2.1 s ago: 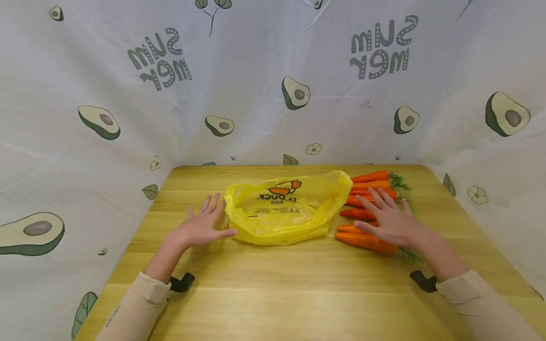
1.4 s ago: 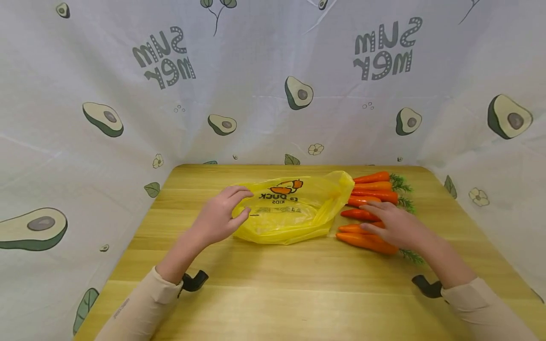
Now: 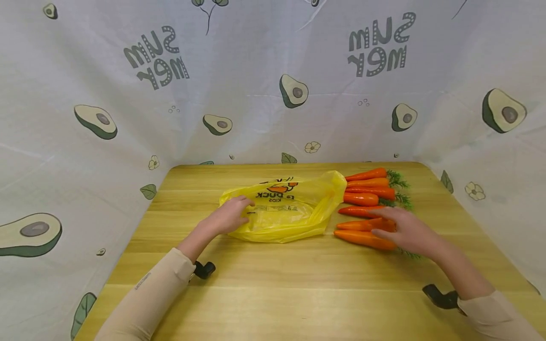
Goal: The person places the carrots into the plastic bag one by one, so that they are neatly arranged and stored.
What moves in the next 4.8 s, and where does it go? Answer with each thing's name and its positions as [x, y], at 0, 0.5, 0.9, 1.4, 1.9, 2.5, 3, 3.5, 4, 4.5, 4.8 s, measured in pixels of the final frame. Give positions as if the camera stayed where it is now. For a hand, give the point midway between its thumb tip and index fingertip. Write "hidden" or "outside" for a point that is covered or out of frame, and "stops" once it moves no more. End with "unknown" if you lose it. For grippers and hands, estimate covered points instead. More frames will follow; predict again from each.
orange carrot with green top: [368, 239] [368, 239] [368, 239] [368, 239] [368, 239] [369, 242] [368, 238] [347, 228] [319, 222] [296, 225] [291, 221]
right hand: [379, 224] [382, 231] [384, 234] [386, 238] [385, 242] [386, 244] [385, 241] [363, 233] [335, 227] [313, 228] [307, 223]

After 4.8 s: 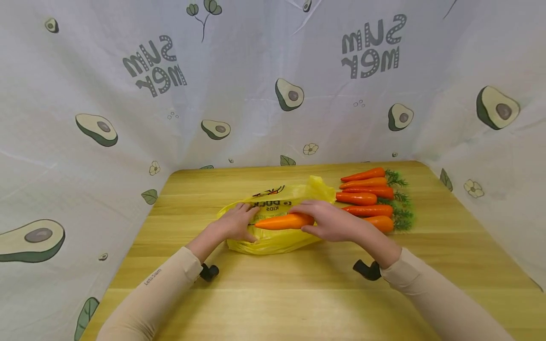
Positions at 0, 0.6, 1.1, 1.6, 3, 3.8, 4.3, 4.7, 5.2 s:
orange carrot with green top: [288, 222] [281, 214] [289, 203] [301, 193] [290, 193] [288, 197] [289, 198] [290, 199] [282, 199]
right hand: [304, 224] [298, 215] [308, 203] [319, 193] [310, 191] [305, 195] [310, 197] [310, 197] [301, 196]

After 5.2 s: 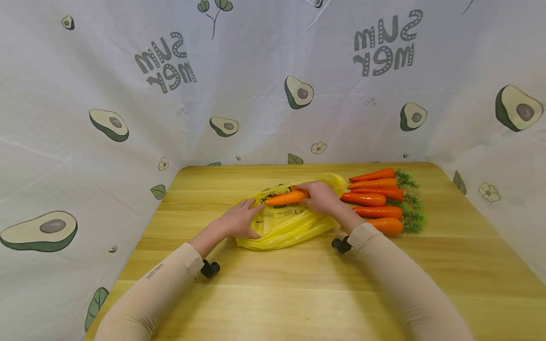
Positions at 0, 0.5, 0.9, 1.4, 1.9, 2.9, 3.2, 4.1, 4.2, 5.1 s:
right hand: [308, 195] [306, 196] [305, 195] [306, 197] [315, 197] [351, 213] [363, 217] [389, 223] [390, 223] [396, 228]

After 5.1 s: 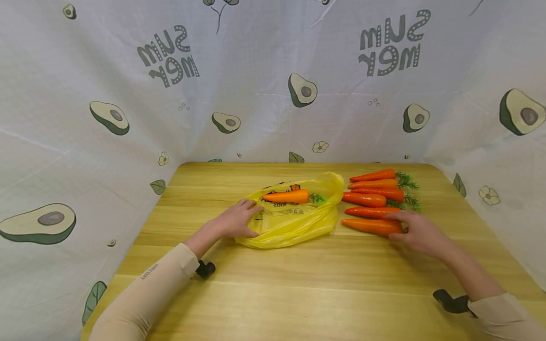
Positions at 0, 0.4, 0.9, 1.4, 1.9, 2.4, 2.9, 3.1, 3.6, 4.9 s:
orange carrot with green top: [375, 226] [373, 228] [370, 227] [368, 229] [368, 230] [367, 227] [361, 222] [355, 219] [336, 213] [292, 206]
right hand: [397, 229] [397, 230] [396, 230] [396, 231] [394, 232] [392, 229] [389, 223] [385, 220] [369, 212] [320, 203]

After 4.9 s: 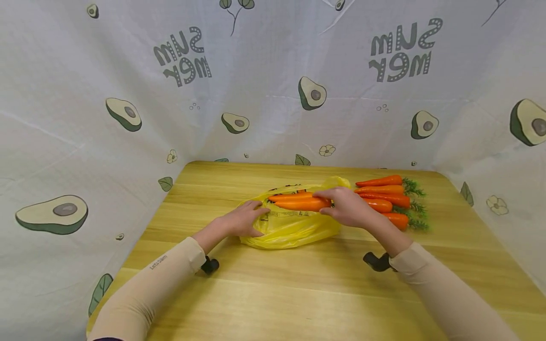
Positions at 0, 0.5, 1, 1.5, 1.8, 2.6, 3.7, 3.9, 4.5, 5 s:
orange carrot with green top: [307, 204] [297, 204] [294, 204] [293, 205] stops
right hand: [327, 206] [315, 205] [312, 203] [312, 205] [313, 207] [308, 208] [310, 208] stops

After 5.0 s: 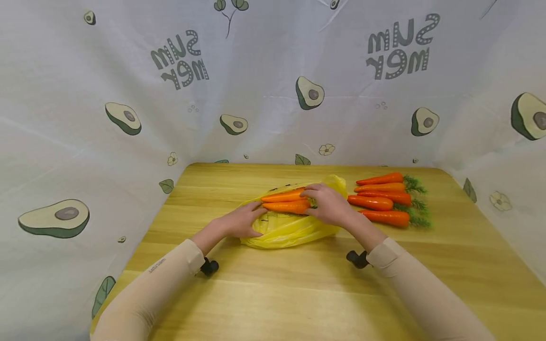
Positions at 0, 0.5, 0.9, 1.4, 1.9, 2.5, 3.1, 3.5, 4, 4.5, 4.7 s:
right hand: [313, 205] [317, 215] [319, 220] [322, 223] [323, 223] [322, 222] [322, 225] [323, 226] [323, 226] [315, 198] [316, 192]

